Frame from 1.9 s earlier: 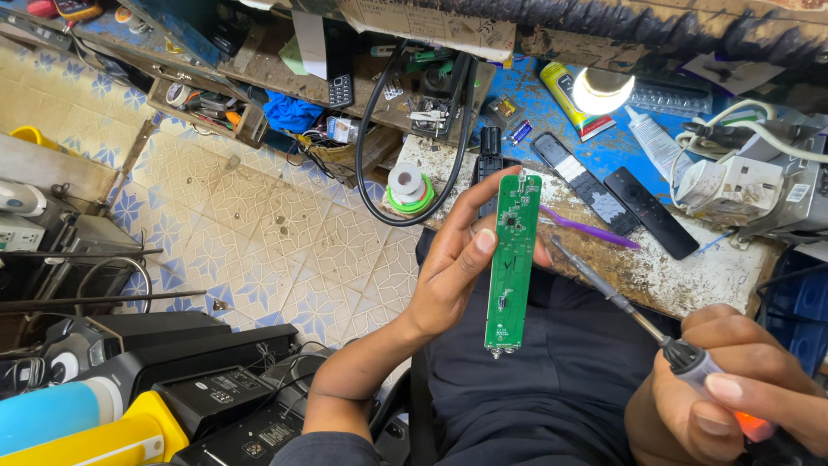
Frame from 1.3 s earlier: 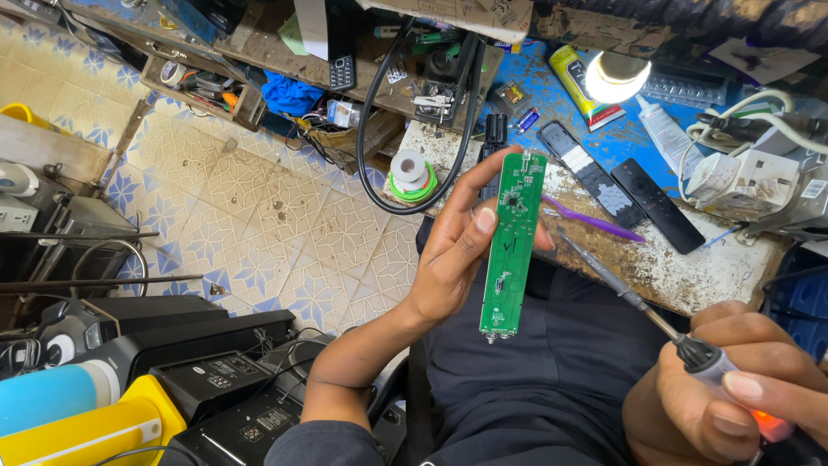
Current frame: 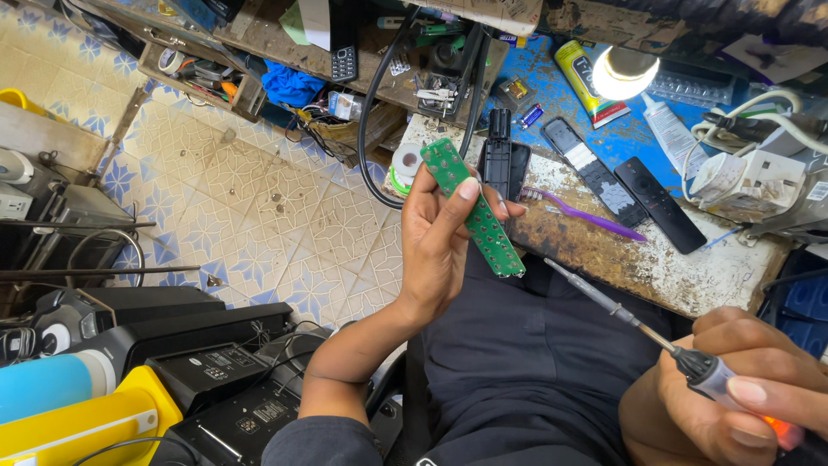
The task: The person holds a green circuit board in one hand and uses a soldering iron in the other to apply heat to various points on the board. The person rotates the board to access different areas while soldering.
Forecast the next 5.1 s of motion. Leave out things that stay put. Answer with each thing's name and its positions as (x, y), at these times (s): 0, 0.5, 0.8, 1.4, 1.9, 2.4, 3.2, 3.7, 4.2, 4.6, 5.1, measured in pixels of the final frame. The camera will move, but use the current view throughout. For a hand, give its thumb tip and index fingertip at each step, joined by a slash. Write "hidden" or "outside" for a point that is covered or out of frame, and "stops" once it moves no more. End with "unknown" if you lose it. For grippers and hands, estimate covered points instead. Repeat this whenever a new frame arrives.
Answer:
long green circuit board: (474, 208) (468, 206) (468, 207) (468, 214) (472, 215) (475, 215) (456, 207) (448, 205) stops
soldering iron with red indicator light: (705, 373) (709, 369) (667, 342) (635, 321) (632, 323) (632, 325) (630, 342) (577, 335) (570, 330) stops
left hand: (471, 184)/(467, 185) (471, 185)/(464, 180) (474, 188)/(464, 180) (482, 198)/(469, 193) (489, 199)/(475, 191) (491, 201)/(478, 190) (459, 188)/(447, 177) (438, 189)/(416, 177) stops
right hand: (773, 434)/(726, 383) (773, 424)/(727, 390) (694, 375)/(701, 349) (660, 344)/(661, 324) (652, 343)/(656, 328) (650, 346)/(649, 326) (644, 372)/(654, 355) (584, 348)/(559, 345) (576, 335)/(551, 339) stops

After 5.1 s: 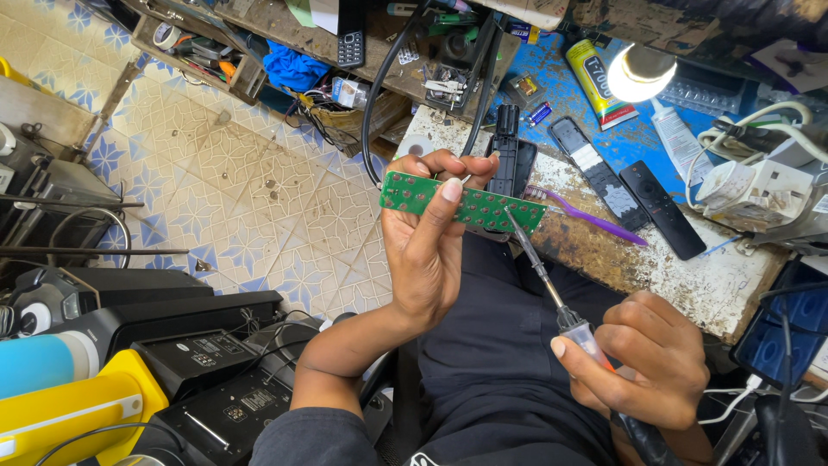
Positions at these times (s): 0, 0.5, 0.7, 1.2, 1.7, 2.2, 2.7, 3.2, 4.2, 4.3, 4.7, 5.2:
long green circuit board: (463, 203) (448, 200) (443, 219) (431, 227) (429, 231) (428, 231) (428, 231) (426, 231) (426, 231) (426, 231) (379, 210) (351, 207)
soldering iron with red indicator light: (580, 337) (670, 369) (685, 372) (643, 340) (621, 313) (617, 309) (617, 311) (617, 310) (617, 310) (617, 310) (694, 293) (532, 188)
left hand: (454, 187)/(430, 176) (438, 178)/(437, 175) (406, 174)/(425, 170) (368, 172)/(437, 178) (376, 184)/(431, 197) (374, 185)/(424, 203) (376, 186)/(422, 202) (376, 185)/(419, 201) (376, 186)/(419, 202) (376, 186)/(419, 202) (305, 171)/(361, 182) (267, 173)/(326, 180)
right hand: (585, 343)/(559, 345) (672, 419)/(675, 389) (693, 433)/(691, 383) (670, 358)/(670, 338) (647, 337)/(646, 303) (647, 333)/(645, 299) (643, 339)/(643, 307) (643, 338)/(643, 308) (644, 337)/(644, 308) (644, 339)/(647, 307) (748, 320)/(723, 286) (534, 197)/(538, 184)

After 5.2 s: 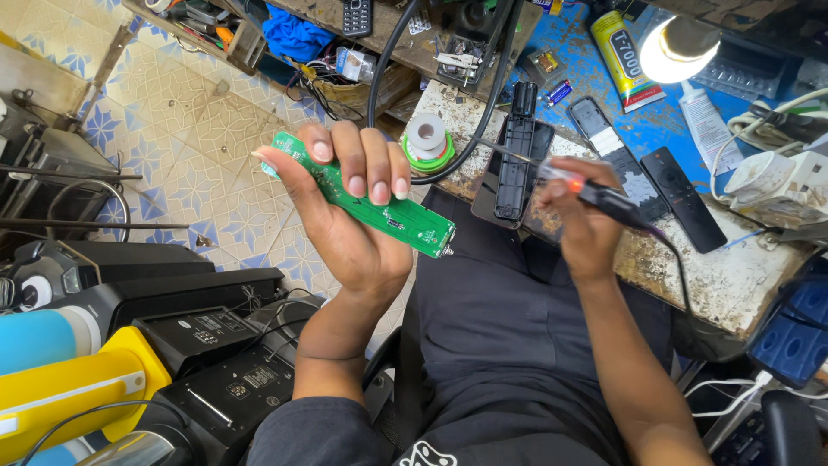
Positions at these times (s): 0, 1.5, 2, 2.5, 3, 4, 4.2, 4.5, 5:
long green circuit board: (358, 195) (364, 194) (411, 206) (411, 210) stops
soldering iron with red indicator light: (550, 173) (547, 174) (624, 304) (611, 293) stops
left hand: (265, 155)/(331, 164) (276, 149)/(340, 160) (348, 147)/(398, 172) (356, 148)/(402, 176) (360, 149)/(407, 178) stops
right hand: (552, 184)/(557, 169) (552, 188)/(557, 170) (662, 335)/(651, 295) (644, 321)/(637, 284) (650, 318)/(638, 279) stops

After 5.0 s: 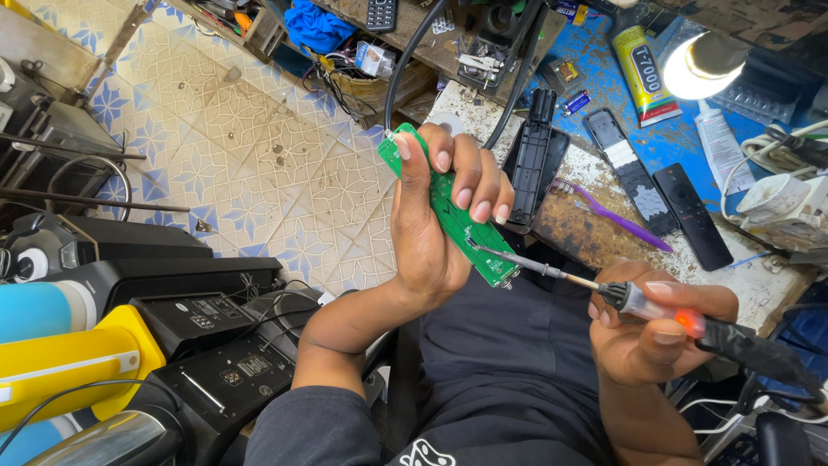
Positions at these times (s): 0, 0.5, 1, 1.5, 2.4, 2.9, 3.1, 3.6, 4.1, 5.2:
long green circuit board: (448, 206) (446, 205) (446, 205) (432, 210) (410, 227) (410, 230) (409, 229) (408, 230) (405, 222) (385, 200)
soldering iron with red indicator light: (635, 302) (635, 300) (636, 301) (664, 318) (623, 308) (625, 310) (620, 311) (619, 313) (656, 316) (549, 177)
left hand: (401, 140)/(443, 172) (399, 140)/(442, 171) (399, 139)/(441, 171) (383, 162)/(417, 183) (373, 233)/(388, 218) (381, 242)/(386, 220) (382, 242)/(385, 220) (381, 242)/(383, 220) (367, 224)/(385, 207) (268, 230)/(360, 179)
right hand: (671, 328)/(661, 291) (672, 328)/(660, 291) (672, 330)/(660, 292) (682, 305)/(624, 337) (639, 334)/(658, 307) (643, 334)/(660, 309) (640, 338)/(655, 312) (636, 343)/(655, 309) (678, 312)/(611, 324) (552, 188)/(556, 174)

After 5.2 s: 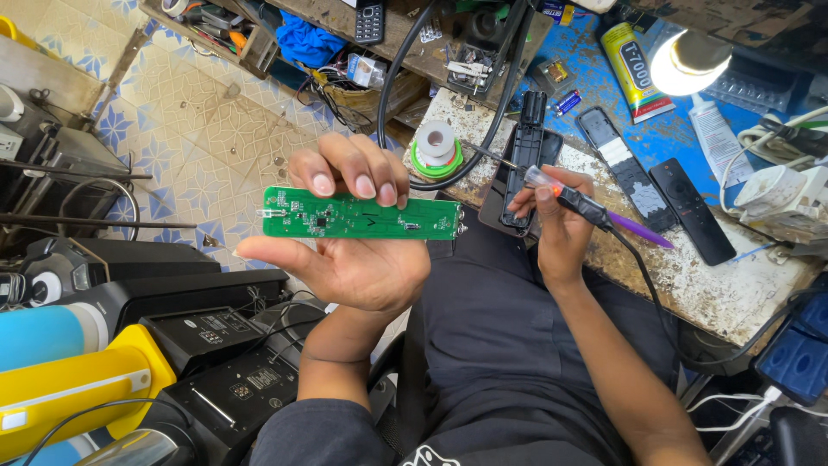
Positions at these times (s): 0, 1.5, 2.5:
long green circuit board: (361, 216) (359, 234) (399, 266)
soldering iron with red indicator light: (538, 179) (581, 189) (617, 302)
left hand: (246, 253)/(335, 197) (247, 295)/(322, 235) (344, 368)/(371, 277)
right hand: (542, 189)/(546, 175) (593, 205)/(594, 192) (650, 334)/(648, 299)

